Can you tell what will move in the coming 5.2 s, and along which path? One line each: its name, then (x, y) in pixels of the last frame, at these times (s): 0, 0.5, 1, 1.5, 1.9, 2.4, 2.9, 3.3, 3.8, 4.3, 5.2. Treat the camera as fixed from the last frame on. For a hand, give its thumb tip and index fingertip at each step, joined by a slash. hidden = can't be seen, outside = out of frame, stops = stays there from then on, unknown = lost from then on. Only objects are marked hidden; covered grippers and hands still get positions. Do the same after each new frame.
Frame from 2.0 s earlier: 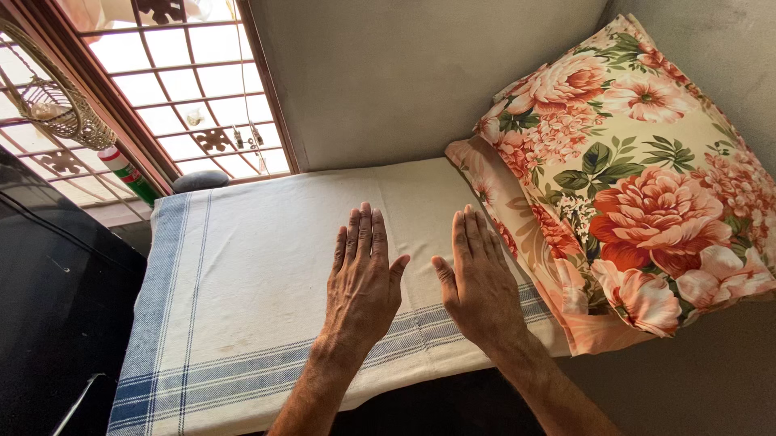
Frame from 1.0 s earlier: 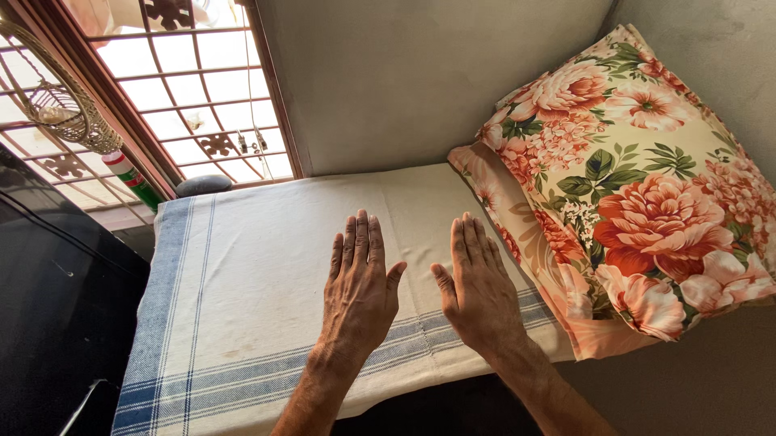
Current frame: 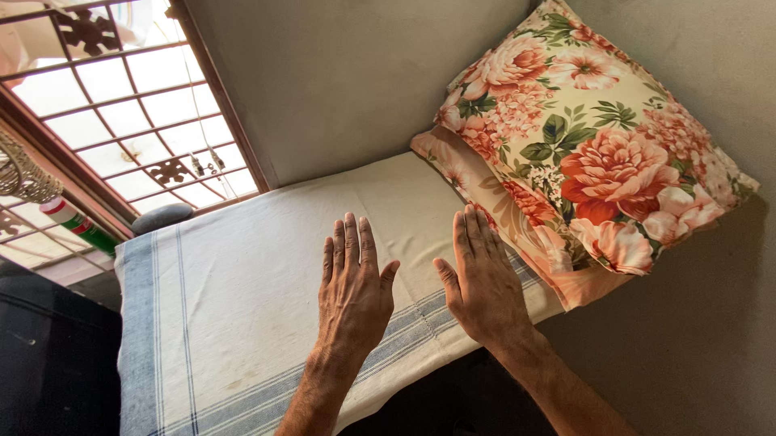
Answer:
cream pillow with large red-pink floral cover: (597, 139) (597, 139) (597, 139) (597, 139) (597, 139) (597, 139) (598, 139) (599, 143) (609, 141) (607, 143) (581, 155)
left hand: (394, 262)/(360, 223) (438, 249)/(404, 210) (480, 231)/(448, 195) (521, 215)/(496, 183) (554, 192)/(529, 163) (569, 180)/(541, 159) (561, 177)/(552, 169) (553, 185)/(548, 177) (548, 179)/(545, 169) (532, 174)/(529, 166) (537, 185)/(493, 172)
right hand: (439, 260)/(466, 213) (481, 249)/(508, 207) (521, 224)/(546, 189) (567, 199)/(590, 168) (594, 181)/(613, 154) (604, 163)/(620, 137) (601, 157)/(609, 155) (603, 154)/(611, 147) (608, 146)/(614, 140) (590, 153)/(595, 141) (587, 159)/(603, 131)

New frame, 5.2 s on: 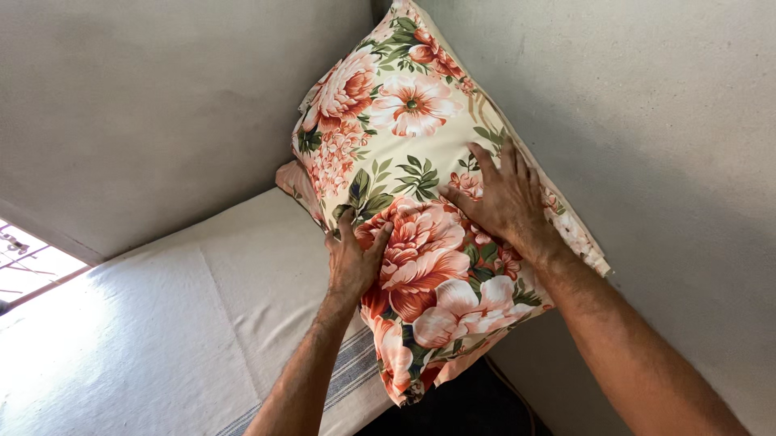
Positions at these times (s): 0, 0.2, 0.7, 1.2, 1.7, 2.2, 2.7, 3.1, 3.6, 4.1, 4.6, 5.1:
cream pillow with large red-pink floral cover: (422, 197) (421, 198) (421, 194) (421, 200) (409, 213) (374, 242) (323, 284) (266, 312) (199, 353) (164, 389) stops
left hand: (391, 229)/(347, 210) (393, 226)/(344, 203) (395, 228)/(338, 208) (395, 232)/(344, 211) (378, 243)/(323, 216) (335, 276)/(278, 249) (260, 322)/(203, 299) (186, 359)/(119, 342) (113, 417)/(36, 410) outside outside outside
right hand: (442, 194)/(474, 145) (441, 197)/(476, 140) (442, 194)/(480, 135) (443, 207)/(481, 140) (430, 219)/(471, 159) (388, 247)/(428, 184) (315, 287)/(354, 223) (242, 319)/(280, 246) (168, 368)/(201, 291) (151, 410)/(171, 332) (173, 404)/(183, 341) (188, 395)/(187, 348)

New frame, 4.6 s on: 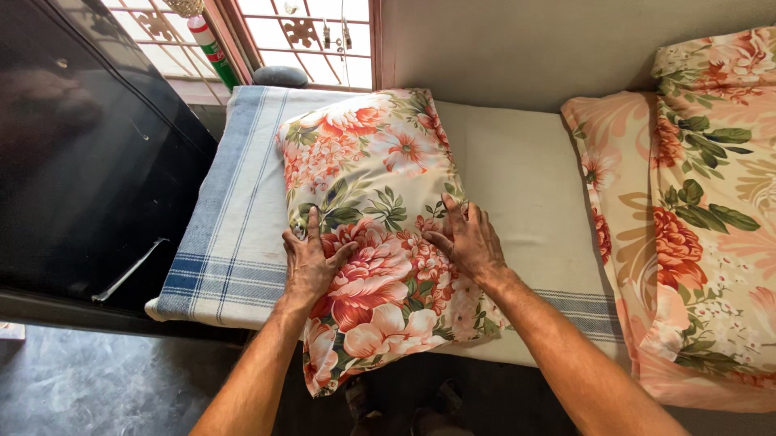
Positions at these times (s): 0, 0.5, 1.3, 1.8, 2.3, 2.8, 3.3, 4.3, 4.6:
left hand: (358, 249)/(309, 208) (360, 254)/(343, 218) (397, 341)/(392, 260) (390, 296)/(395, 263) (380, 274)/(385, 261) (357, 294)/(365, 260) (359, 311)/(364, 260) (366, 322)/(364, 256) (366, 324)/(363, 256)
right hand: (424, 238)/(447, 194) (437, 239)/(450, 202) (436, 278)/(439, 231) (428, 300)/(440, 239) (429, 277)/(436, 245) (423, 268)/(424, 267) (375, 319)/(377, 292) (388, 358)/(375, 303) (381, 368)/(375, 302)

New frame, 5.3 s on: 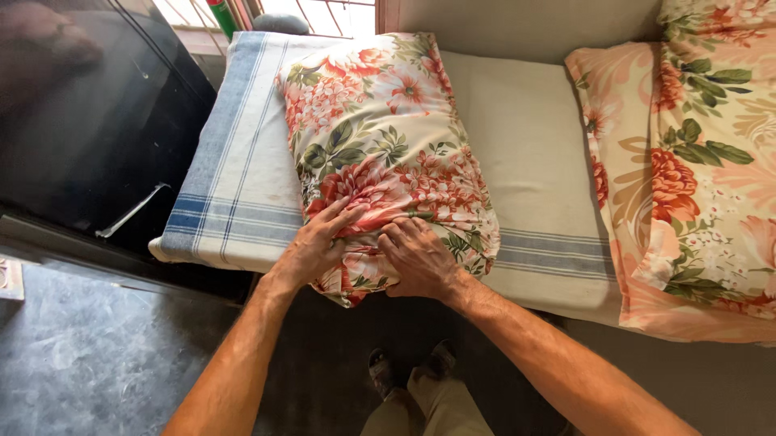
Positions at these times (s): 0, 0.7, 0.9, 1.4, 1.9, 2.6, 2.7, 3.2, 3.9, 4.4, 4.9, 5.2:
cream pillow with large red-pink floral cover: (384, 163) (380, 153) (380, 148) (381, 145) (376, 145) (380, 142) (381, 143) (379, 138) (383, 133) stops
left hand: (338, 245)/(364, 205) (340, 218)/(376, 213) (344, 205)/(375, 206) (341, 203)/(355, 204) (358, 269)/(355, 210) (357, 246)/(351, 216) (362, 239)/(353, 216) (363, 231)/(358, 207) (390, 223)/(356, 195) (367, 199)/(346, 200) (363, 205)/(358, 194) (348, 202)/(355, 195)
right hand: (385, 287)/(386, 239) (404, 264)/(411, 212) (409, 257)/(416, 205) (414, 245)/(416, 211) (412, 245)/(417, 209) (412, 242)/(412, 213) (412, 234)/(413, 210) (423, 223)/(416, 206) (414, 213)/(407, 197) (414, 217)/(404, 199) (405, 206)/(406, 201) (409, 213)/(406, 201)

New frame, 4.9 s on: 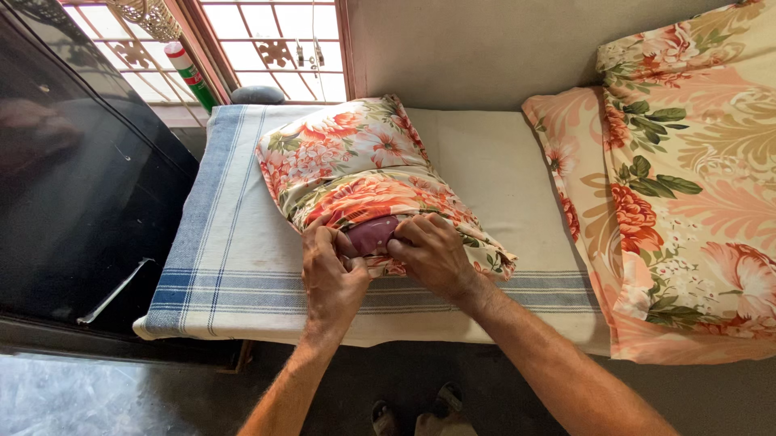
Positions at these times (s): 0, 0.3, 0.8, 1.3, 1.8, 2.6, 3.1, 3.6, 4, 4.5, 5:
left hand: (352, 256)/(346, 246) (337, 254)/(344, 247) (341, 244)/(331, 226) (363, 250)/(334, 214) (359, 246)/(338, 210) (342, 244)/(330, 212) (327, 234)/(324, 232) (317, 233)/(325, 225) (326, 234)/(331, 206) (332, 249)/(347, 235) (347, 256)/(347, 254)
right hand: (392, 252)/(392, 248) (397, 258)/(392, 247) (398, 253)/(391, 242) (392, 250)/(394, 239) (373, 244)/(390, 217) (380, 223)/(382, 201) (375, 223)/(378, 205) (380, 219)/(383, 210) (387, 202)/(384, 201) (391, 200)/(385, 200) (391, 197)/(386, 201)

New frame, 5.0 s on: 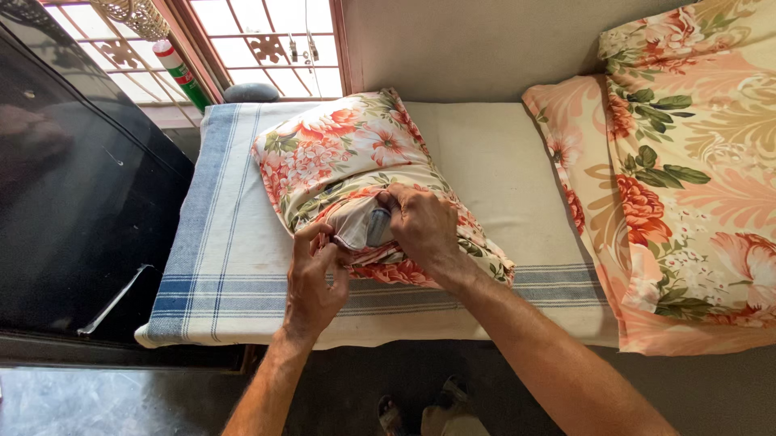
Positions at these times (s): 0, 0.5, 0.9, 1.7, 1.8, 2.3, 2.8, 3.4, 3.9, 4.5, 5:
cream pillow with large red-pink floral cover: (363, 185) (362, 190) (366, 191) (369, 191) (367, 192) (368, 192) (367, 199) (367, 204) (364, 202) (362, 196) (361, 190)
left hand: (347, 260)/(347, 258) (361, 239)/(368, 204) (358, 231)/(360, 214) (341, 226)/(345, 207) (339, 228)/(344, 206) (341, 235)/(344, 215) (383, 274)/(391, 255) (391, 281)/(412, 249) (401, 291)/(410, 249) (389, 254)/(402, 237) (379, 226)/(376, 217)
right hand: (390, 198)/(385, 202) (380, 217)/(383, 213) (406, 251)/(417, 238) (416, 294)/(420, 254) (413, 299)/(421, 253) (419, 298)/(423, 255) (430, 299)/(426, 266) (435, 294)/(424, 264) (426, 296)/(422, 262) (425, 287)/(419, 258) (410, 270)/(408, 246)

